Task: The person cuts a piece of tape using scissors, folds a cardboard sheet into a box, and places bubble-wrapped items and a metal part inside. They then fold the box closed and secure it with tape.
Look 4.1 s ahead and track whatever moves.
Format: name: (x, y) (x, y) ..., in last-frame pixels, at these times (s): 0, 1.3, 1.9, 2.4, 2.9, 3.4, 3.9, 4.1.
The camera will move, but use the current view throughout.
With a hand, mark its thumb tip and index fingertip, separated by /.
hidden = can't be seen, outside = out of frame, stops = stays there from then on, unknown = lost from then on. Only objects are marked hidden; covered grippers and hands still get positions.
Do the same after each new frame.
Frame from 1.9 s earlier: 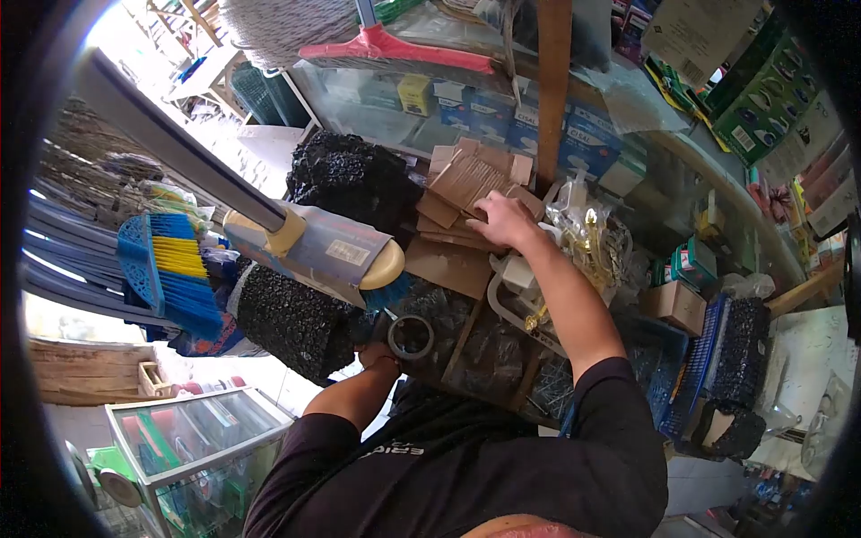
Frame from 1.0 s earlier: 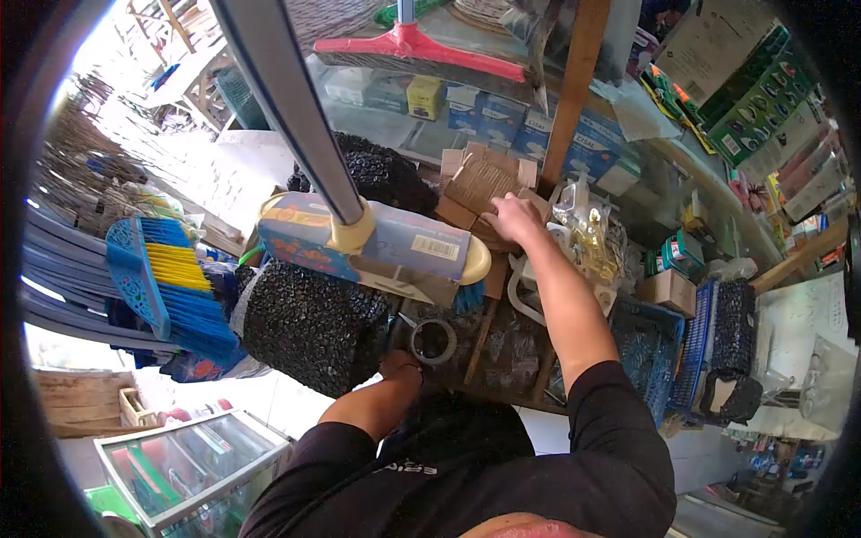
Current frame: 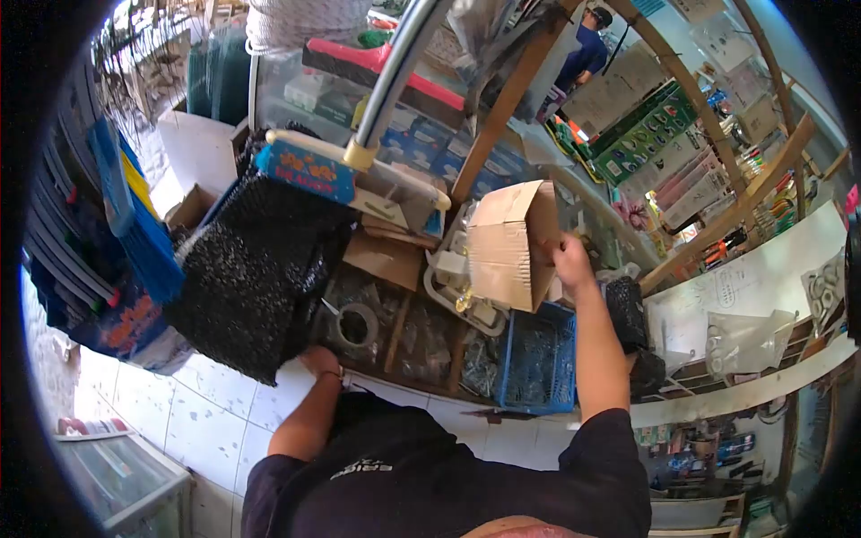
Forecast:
brown cardboard box: (513, 245) (533, 417) (519, 402) (499, 387) (479, 368) (477, 365) (493, 358) (497, 361)
left hand: (314, 346)/(308, 347) (566, 399)/(581, 392) (547, 380)/(554, 376) (505, 346)/(509, 341) (469, 309)/(470, 303) (469, 296)/(468, 294) (496, 296)/(493, 294) (504, 299)/(501, 296)
right hand: (543, 242)/(538, 238) (563, 419)/(553, 414) (549, 400)/(536, 398) (531, 380)/(520, 382) (510, 359)/(501, 357) (510, 356)/(499, 351) (527, 358)/(520, 354) (533, 362)/(525, 356)

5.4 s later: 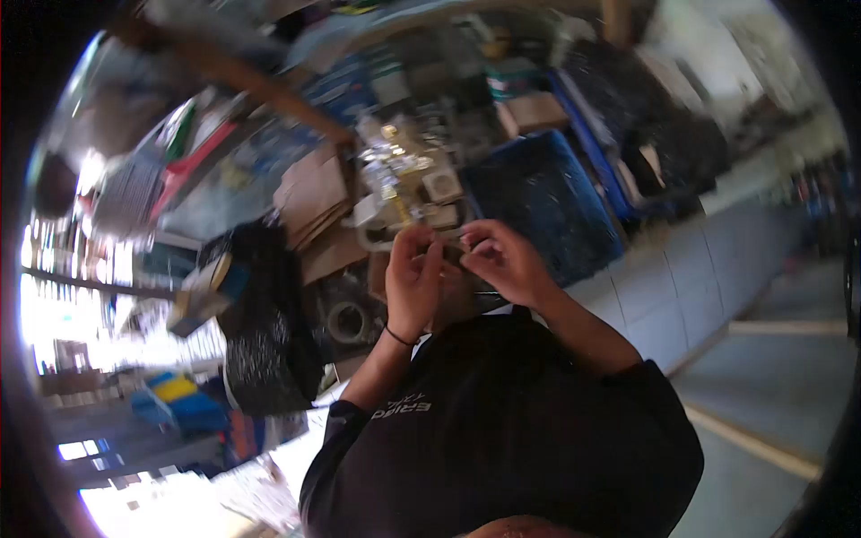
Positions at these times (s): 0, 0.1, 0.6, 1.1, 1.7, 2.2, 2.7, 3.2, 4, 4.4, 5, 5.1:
brown cardboard box: (437, 289) (437, 289) (437, 289) (437, 289) (437, 289) (437, 289) (437, 289) (395, 308) (404, 303) (415, 307) (405, 302) (403, 303)
left hand: (438, 247)/(428, 230) (465, 250)/(457, 230) (466, 257)/(465, 245) (477, 262)/(476, 253) (468, 268)/(467, 262) (420, 273)/(419, 268) (367, 329)/(364, 327) (392, 340)/(390, 344) (393, 287)/(403, 299) (417, 277)/(431, 289) (387, 273)/(408, 274) (380, 273)/(403, 272)
right hand: (463, 259)/(467, 235) (482, 252)/(483, 239) (648, 244)/(643, 249) (659, 239)/(662, 245) (660, 238)/(665, 241) (662, 233)/(665, 244) (627, 236)/(629, 229) (422, 335)/(420, 323) (438, 307)/(423, 284) (456, 312)/(439, 291) (438, 313)/(433, 290) (435, 314)/(430, 289)

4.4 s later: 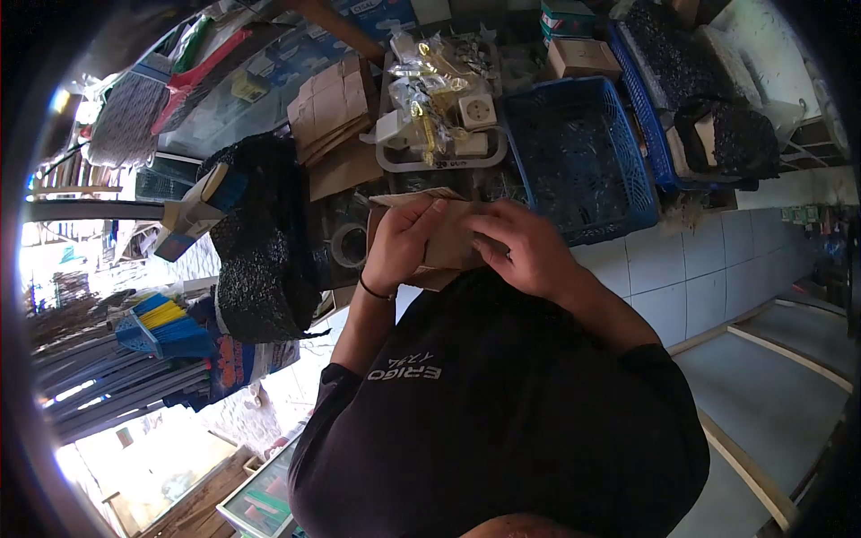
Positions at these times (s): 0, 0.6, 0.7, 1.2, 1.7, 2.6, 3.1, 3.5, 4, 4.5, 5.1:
brown cardboard box: (433, 235) (429, 228) (427, 229) (425, 231) (418, 234) (404, 242) (405, 244) (417, 232) stops
left hand: (441, 200)/(455, 216) (407, 192)/(430, 196) (399, 191)/(425, 193) (398, 199)/(425, 204) (399, 205)/(422, 213) (396, 212)/(420, 220) (403, 211)/(424, 219) (419, 212)/(430, 228) (421, 214)/(425, 234) (420, 217)/(430, 230) (426, 218)/(434, 229)
right hand: (481, 247)/(466, 220) (461, 245)/(459, 218) (457, 246)/(455, 216) (452, 239)/(452, 225) (452, 231)/(450, 221) (447, 239)/(446, 228) (455, 231)/(452, 219) (452, 229)/(457, 216) (451, 227)/(458, 220) (451, 223)/(456, 212) (461, 225)/(466, 212)

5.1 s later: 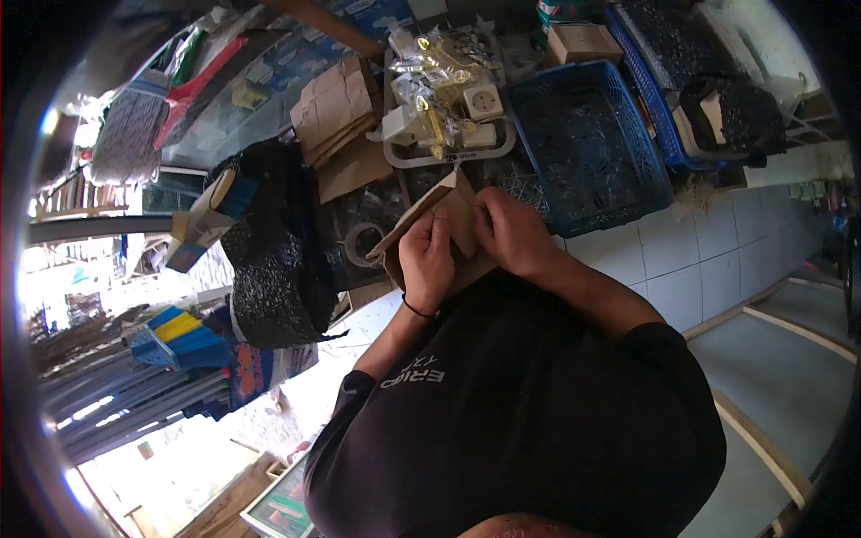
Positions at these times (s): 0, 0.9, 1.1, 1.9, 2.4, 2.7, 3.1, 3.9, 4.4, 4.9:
brown cardboard box: (436, 226) (525, 173) (566, 165) (589, 146) (575, 151) (561, 188) (468, 196) (492, 221) (523, 190) (583, 171)
left hand: (441, 211)/(449, 223) (522, 166)/(519, 192) (555, 155)/(554, 178) (562, 167)/(546, 133) (518, 149)/(526, 152) (480, 150)/(508, 159) (411, 208)/(434, 183) (458, 246)/(458, 236) (481, 197)/(472, 204) (561, 170)/(552, 163)
right hand: (476, 216)/(480, 204) (568, 180)/(565, 177) (603, 177)/(594, 176) (723, 207)/(726, 206) (706, 202)/(713, 200) (626, 211)/(612, 200) (529, 232)/(532, 224) (591, 238)/(585, 231) (676, 213)/(673, 207) (731, 209)/(734, 207)

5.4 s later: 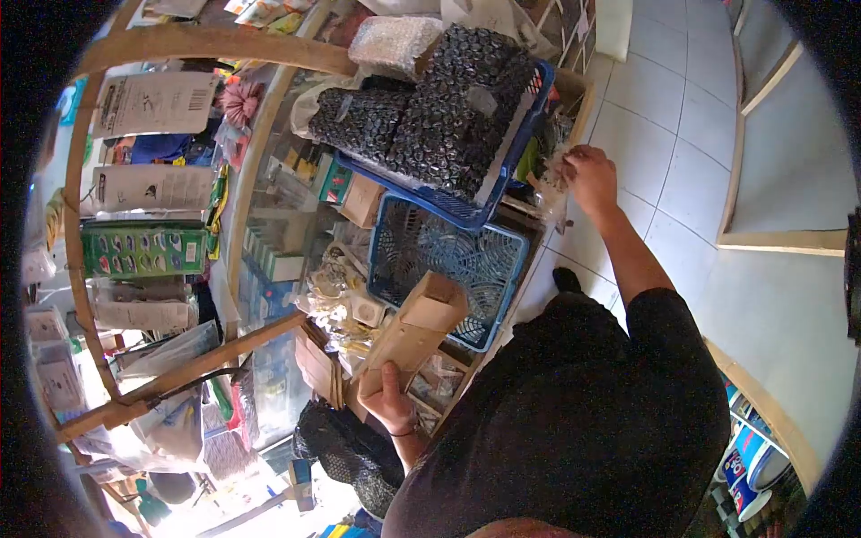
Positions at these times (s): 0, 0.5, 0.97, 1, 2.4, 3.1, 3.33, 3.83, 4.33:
brown cardboard box: (412, 334) (390, 353) (381, 392) (380, 392) (361, 396) (365, 406) (369, 406) (382, 401) (401, 407)
left hand: (388, 363)/(388, 355) (357, 376)/(361, 361) (357, 424)/(386, 388) (364, 429)/(392, 392) (352, 420)/(357, 401) (385, 436)/(383, 435) (374, 428)/(370, 419) (352, 413)/(354, 396) (398, 415)/(384, 400)
right hand: (568, 168)/(568, 159) (454, 339)/(448, 303) (381, 375)/(380, 363) (377, 373)/(377, 362) (387, 393)/(376, 385) (404, 414)/(385, 402) (395, 410)/(382, 394) (372, 372)/(376, 363) (405, 373)/(394, 344)

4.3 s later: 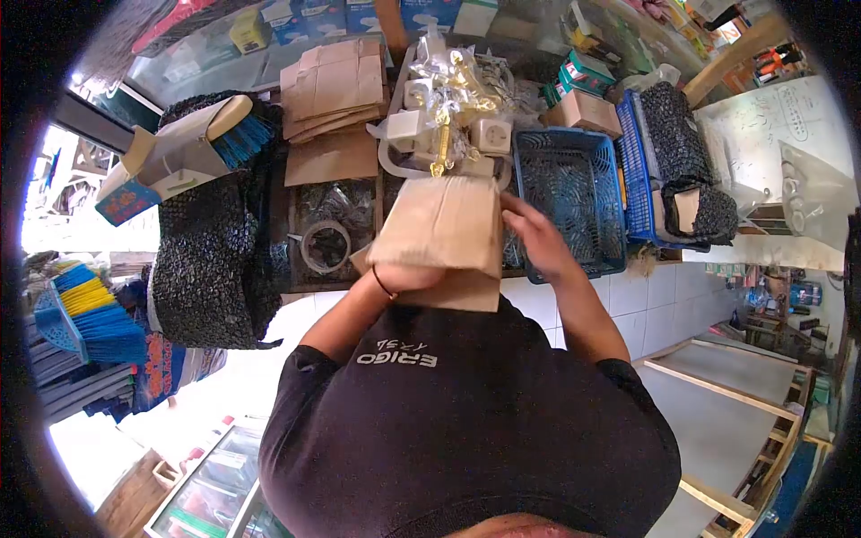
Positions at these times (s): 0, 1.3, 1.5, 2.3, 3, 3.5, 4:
brown cardboard box: (439, 239) (453, 236) (483, 223) (476, 259) (476, 270) (480, 270) (464, 246)
left hand: (460, 248)/(473, 219) (484, 283)/(492, 253) (470, 318)/(493, 272) (458, 257)/(447, 199) (447, 248)/(434, 218) (446, 268)/(438, 207) (438, 242)/(423, 203)
right hand: (499, 225)/(504, 192) (490, 266)/(503, 207) (510, 248)/(520, 196) (529, 269)/(514, 219) (533, 247)/(497, 240) (518, 248)/(500, 236) (499, 232)/(486, 224)

